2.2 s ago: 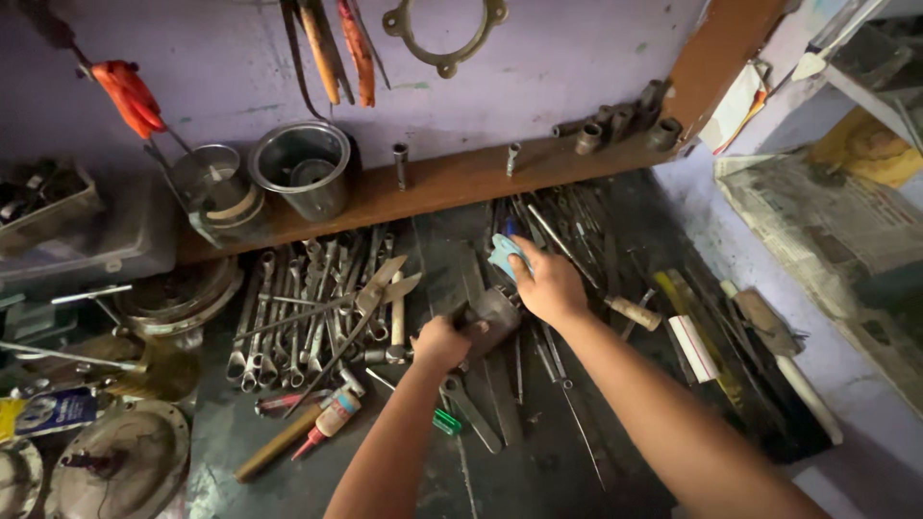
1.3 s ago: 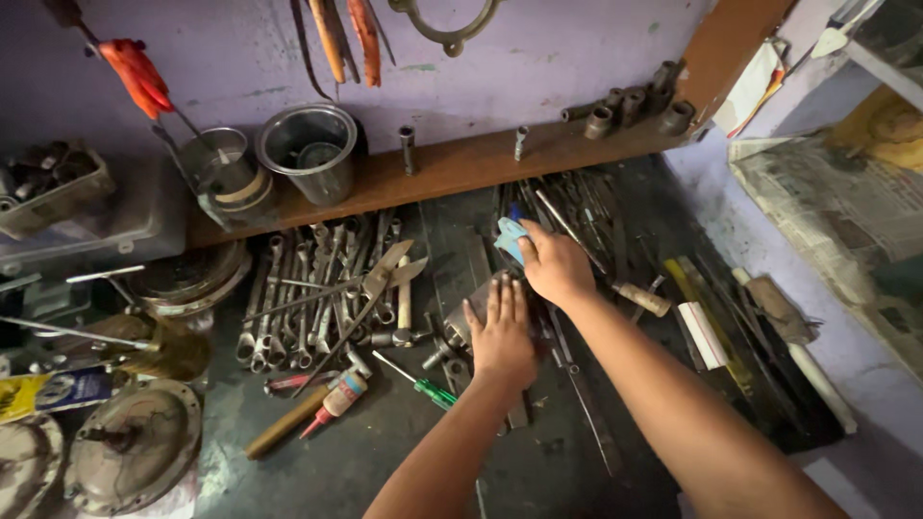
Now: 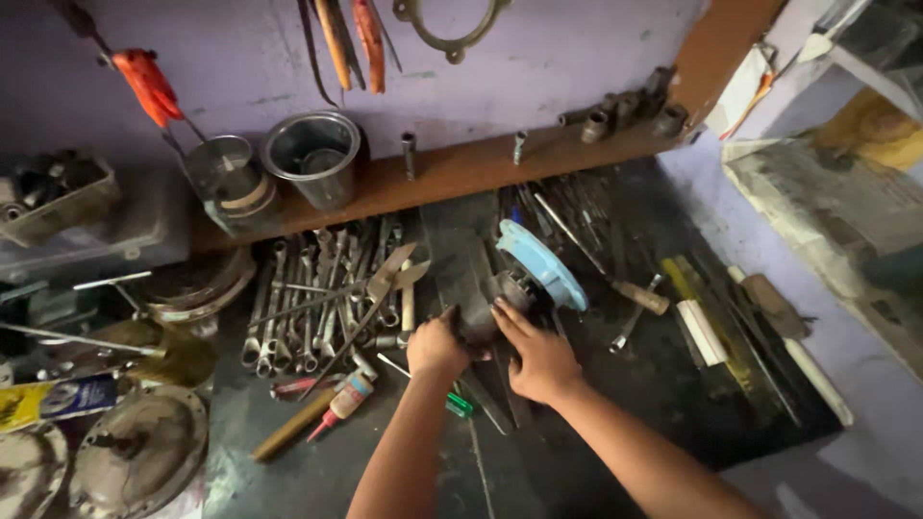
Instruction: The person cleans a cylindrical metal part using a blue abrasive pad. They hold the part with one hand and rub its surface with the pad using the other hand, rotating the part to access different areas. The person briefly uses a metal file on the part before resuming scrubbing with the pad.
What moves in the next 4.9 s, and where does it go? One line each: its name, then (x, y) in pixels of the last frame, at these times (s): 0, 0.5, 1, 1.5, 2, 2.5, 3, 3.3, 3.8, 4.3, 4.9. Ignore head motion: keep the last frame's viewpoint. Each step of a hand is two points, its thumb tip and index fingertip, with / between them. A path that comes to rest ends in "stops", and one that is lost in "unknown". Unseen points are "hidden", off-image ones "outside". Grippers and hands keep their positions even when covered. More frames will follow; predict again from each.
metal motor rotor with light blue end cover: (505, 294) (510, 288) (492, 301) (509, 286) (512, 290) (514, 292) (510, 288) (501, 292) (516, 279) (505, 291) (509, 291)
small dark piece of abrasive pad: (498, 306) (475, 312) (498, 291) hidden hidden hidden (469, 318) (502, 284) (480, 305) (504, 275) hidden
left hand: (486, 355)/(455, 303) (484, 348)/(458, 308) (480, 351)/(452, 314) (477, 340)/(452, 306) (496, 352)/(457, 315) (482, 353)/(459, 321) (484, 348)/(448, 303) (488, 357)/(452, 312) (500, 340)/(448, 300) (497, 345)/(453, 313) (497, 335)/(460, 306)
right hand: (514, 362)/(487, 311) (494, 364)/(484, 311) (498, 346)/(488, 308) (497, 345)/(489, 316) (521, 368)/(494, 317) (518, 364)/(490, 310) (511, 365)/(482, 316) (516, 353)/(484, 301) (521, 346)/(492, 298) stops

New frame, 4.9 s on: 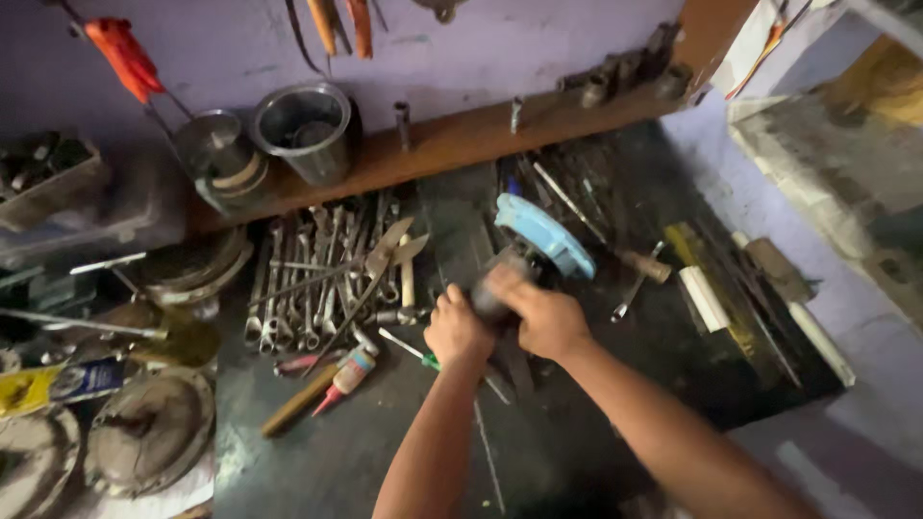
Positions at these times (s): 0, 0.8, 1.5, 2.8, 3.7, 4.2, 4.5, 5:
left hand: (497, 314)/(459, 286) (484, 321)/(454, 292) (492, 325)/(464, 291) (488, 336)/(452, 302) (491, 323)/(472, 297) (494, 324)/(461, 296) (494, 336)/(467, 295) (489, 348)/(450, 288)
right hand: (522, 324)/(488, 278) (516, 329)/(490, 273) (528, 341)/(492, 298) (517, 320)/(484, 268) (516, 338)/(477, 292) (528, 342)/(487, 293) (534, 331)/(501, 278) (529, 347)/(490, 307)

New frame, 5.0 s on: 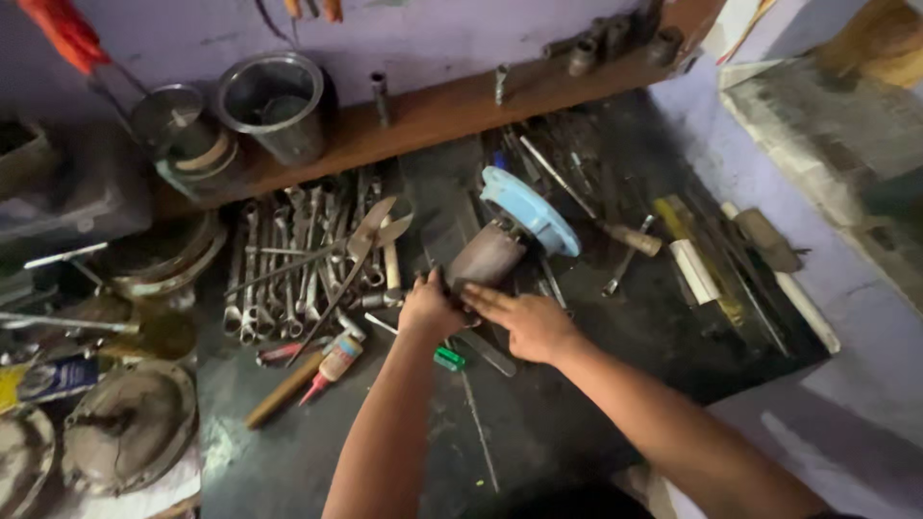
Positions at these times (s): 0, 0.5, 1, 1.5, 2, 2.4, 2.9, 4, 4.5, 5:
small dark piece of abrasive pad: (460, 288) (498, 244) (484, 249) (470, 254) (456, 260) (483, 231) hidden (455, 276) (485, 258) hidden
left hand: (476, 325)/(434, 266) (464, 321)/(433, 265) (459, 314)/(433, 269) (463, 310)/(439, 269) (476, 308)/(445, 271) (478, 308)/(442, 281) (482, 306)/(442, 275) (480, 306)/(443, 277) (476, 307)/(440, 283) (482, 314)/(437, 284)
right hand: (515, 323)/(475, 284) (514, 310)/(484, 273) (513, 305)/(476, 252) (500, 312)/(471, 259) (503, 298)/(465, 255) (496, 295)/(465, 249) (509, 308)/(468, 261) (510, 314)/(468, 266) (520, 316)/(484, 263) (517, 317)/(476, 270)

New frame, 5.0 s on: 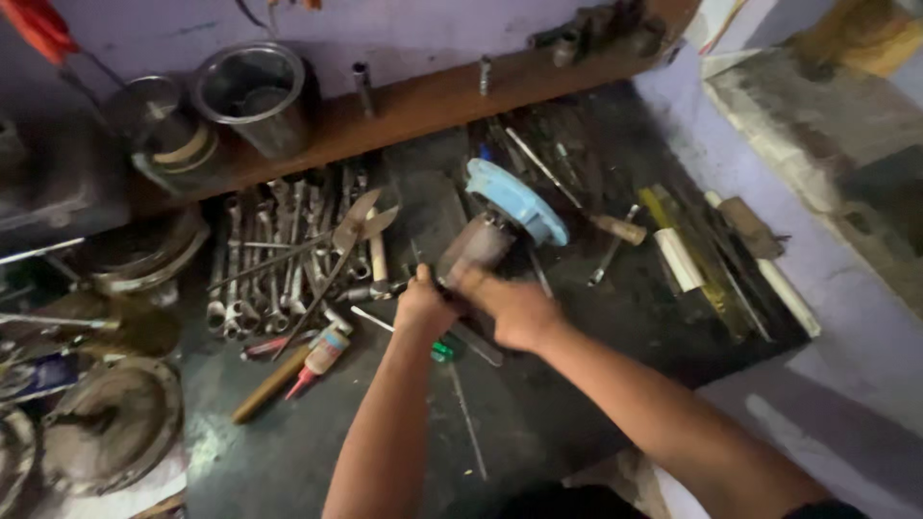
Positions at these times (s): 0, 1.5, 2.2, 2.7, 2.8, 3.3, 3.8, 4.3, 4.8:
metal motor rotor with light blue end cover: (485, 238) (484, 242) (482, 245) (473, 253) (482, 245) (479, 240) stops
small dark piece of abrasive pad: hidden hidden hidden (470, 248) (442, 271) (440, 271) (465, 257) (490, 242) (467, 248)
left hand: (473, 308)/(428, 278) (470, 309)/(444, 290) (472, 315)/(431, 281) (453, 312)/(422, 267) (456, 295)/(427, 256) (465, 300)/(420, 252) (469, 297)/(420, 252) (460, 303)/(418, 258) (465, 301)/(420, 265)
right hand: (507, 310)/(466, 263) (497, 305)/(461, 269) (505, 294)/(470, 244) (499, 314)/(464, 260) (488, 323)/(448, 277) (493, 311)/(453, 264) (509, 296)/(471, 266) (525, 278)/(488, 242) (470, 266)/(463, 245)

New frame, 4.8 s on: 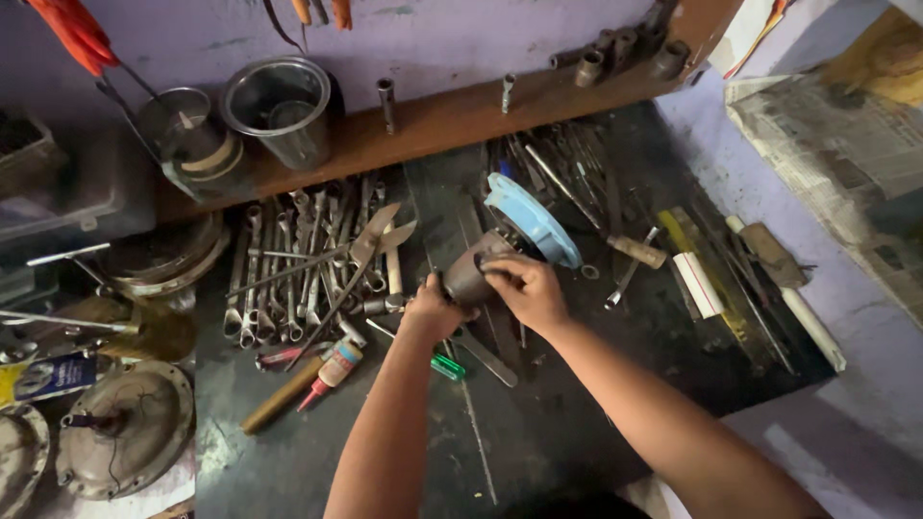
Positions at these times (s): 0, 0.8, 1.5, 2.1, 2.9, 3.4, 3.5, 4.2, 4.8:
small dark piece of abrasive pad: (483, 264) (481, 271) (453, 291) hidden hidden hidden (454, 288) (477, 266) (495, 250)
left hand: (479, 316)/(434, 277) (480, 318)/(434, 275) (471, 326)/(429, 281) (478, 318)/(429, 281) (474, 324)/(432, 285) (476, 318)/(432, 280) (478, 313)/(431, 277) (482, 321)/(445, 277) (462, 307)/(447, 275)
right hand: (485, 281)/(480, 260) (513, 292)/(484, 268) (485, 325)/(456, 288) (498, 327)/(491, 310) (495, 334)/(493, 312) (479, 279)/(459, 262) (478, 284)/(456, 271) (491, 273)/(477, 257) (496, 270)/(487, 256)

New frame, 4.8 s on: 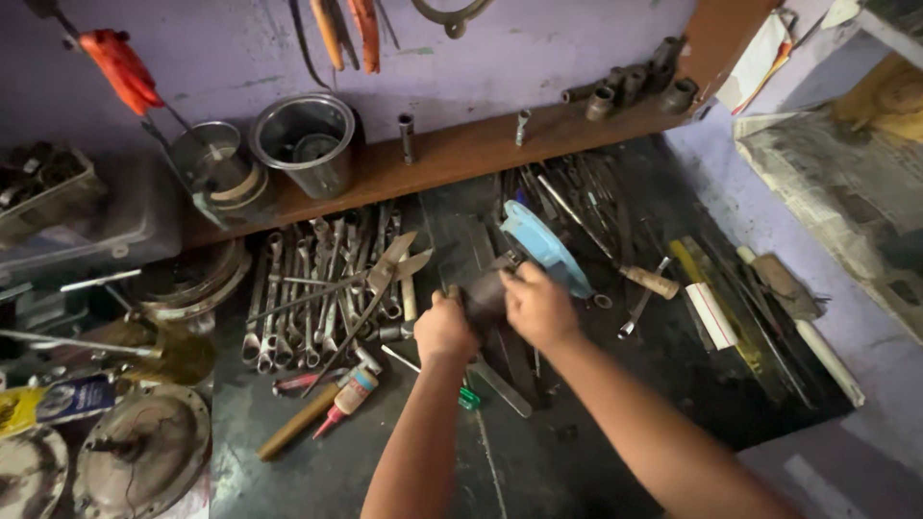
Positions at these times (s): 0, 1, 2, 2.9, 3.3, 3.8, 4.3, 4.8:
small dark piece of abrasive pad: (506, 271) hidden (469, 311) (505, 280) (465, 316) (501, 283) (517, 266) (476, 311)
left hand: (473, 328)/(458, 295) (476, 332)/(458, 304) (475, 329)/(460, 300) (490, 336)/(459, 290) (469, 338)/(451, 288) (477, 335)/(446, 290) (482, 333)/(450, 299) (486, 334)/(457, 297)
right hand: (507, 291)/(498, 278) (489, 303)/(482, 292) (478, 326)/(468, 319) (502, 297)/(496, 281) (473, 319)/(468, 314) (491, 302)/(487, 291) (500, 293)/(499, 290) (483, 321)/(475, 314)

